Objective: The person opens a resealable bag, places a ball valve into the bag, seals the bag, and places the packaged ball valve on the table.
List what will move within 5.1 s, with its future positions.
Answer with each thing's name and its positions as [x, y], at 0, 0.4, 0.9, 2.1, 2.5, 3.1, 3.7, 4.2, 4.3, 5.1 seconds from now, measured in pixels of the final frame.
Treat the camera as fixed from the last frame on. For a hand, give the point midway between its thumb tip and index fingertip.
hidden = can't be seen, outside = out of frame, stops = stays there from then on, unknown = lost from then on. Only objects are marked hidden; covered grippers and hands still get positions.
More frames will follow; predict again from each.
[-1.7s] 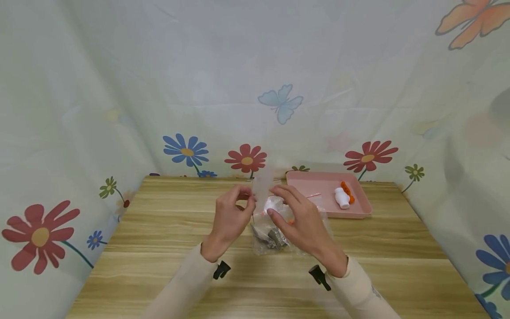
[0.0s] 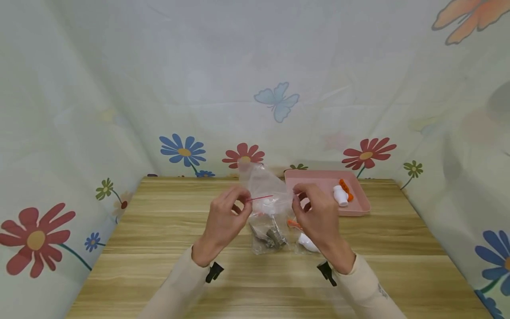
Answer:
clear resealable bag with red zip line: [263, 188] [267, 209] [267, 216] [270, 221] [270, 221] [271, 222] [269, 223] stops
left hand: [255, 199] [258, 200] [258, 203] [260, 208] stops
right hand: [298, 193] [288, 203] [307, 195] [342, 170] [343, 175] [347, 182] [344, 184] [344, 185] [344, 183] [344, 178]

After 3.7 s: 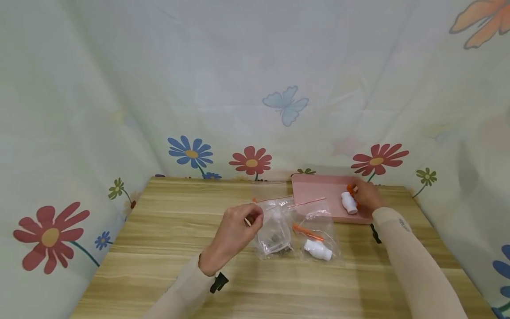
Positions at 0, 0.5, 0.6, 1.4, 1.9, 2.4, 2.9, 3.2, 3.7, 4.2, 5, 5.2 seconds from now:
white ball valve with orange handle: [350, 201] [351, 205] [352, 206] [350, 200] [345, 185] [328, 189] [298, 206] [282, 224] [277, 224] [277, 225] [262, 247] [256, 243]
left hand: [267, 216] [267, 216] [267, 216] [265, 215] [265, 213] [265, 213] [265, 213] [266, 213] [270, 211] [274, 210] [269, 204] [264, 201]
right hand: [353, 190] [353, 190] [353, 189] [353, 183] [356, 171] [344, 174] [328, 188] [315, 203] [298, 219] [289, 223] [280, 218] [281, 213]

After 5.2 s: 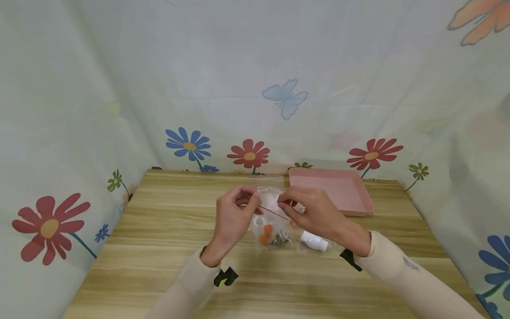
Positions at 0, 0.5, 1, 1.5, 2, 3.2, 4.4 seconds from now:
white ball valve with orange handle: [263, 230] [257, 223] [258, 223] [276, 227] [272, 232] [270, 237] [269, 237]
left hand: [264, 194] [256, 190] [257, 193] [252, 190] [276, 192] [274, 204] [269, 208]
right hand: [281, 205] [292, 200] [285, 199] [290, 193] [287, 197] stops

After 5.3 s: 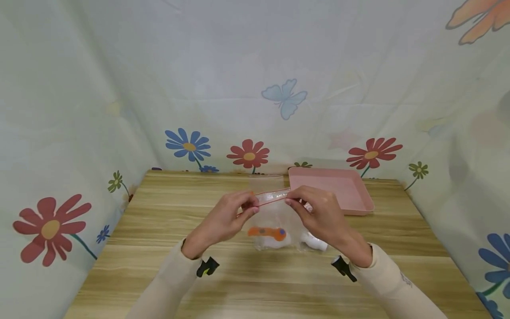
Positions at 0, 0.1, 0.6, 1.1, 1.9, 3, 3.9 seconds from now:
clear resealable bag with red zip line: [271, 223] [271, 223] [272, 224] [273, 223] [271, 223] [238, 235] [228, 225]
white ball valve with orange handle: [270, 237] [270, 237] [274, 236] [274, 235] [271, 233] [230, 243] [221, 239]
left hand: [263, 210] [262, 210] [258, 212] [255, 214] [246, 215] [219, 216] [211, 201]
right hand: [289, 201] [289, 201] [289, 202] [291, 199] [291, 198] [269, 217] [253, 200]

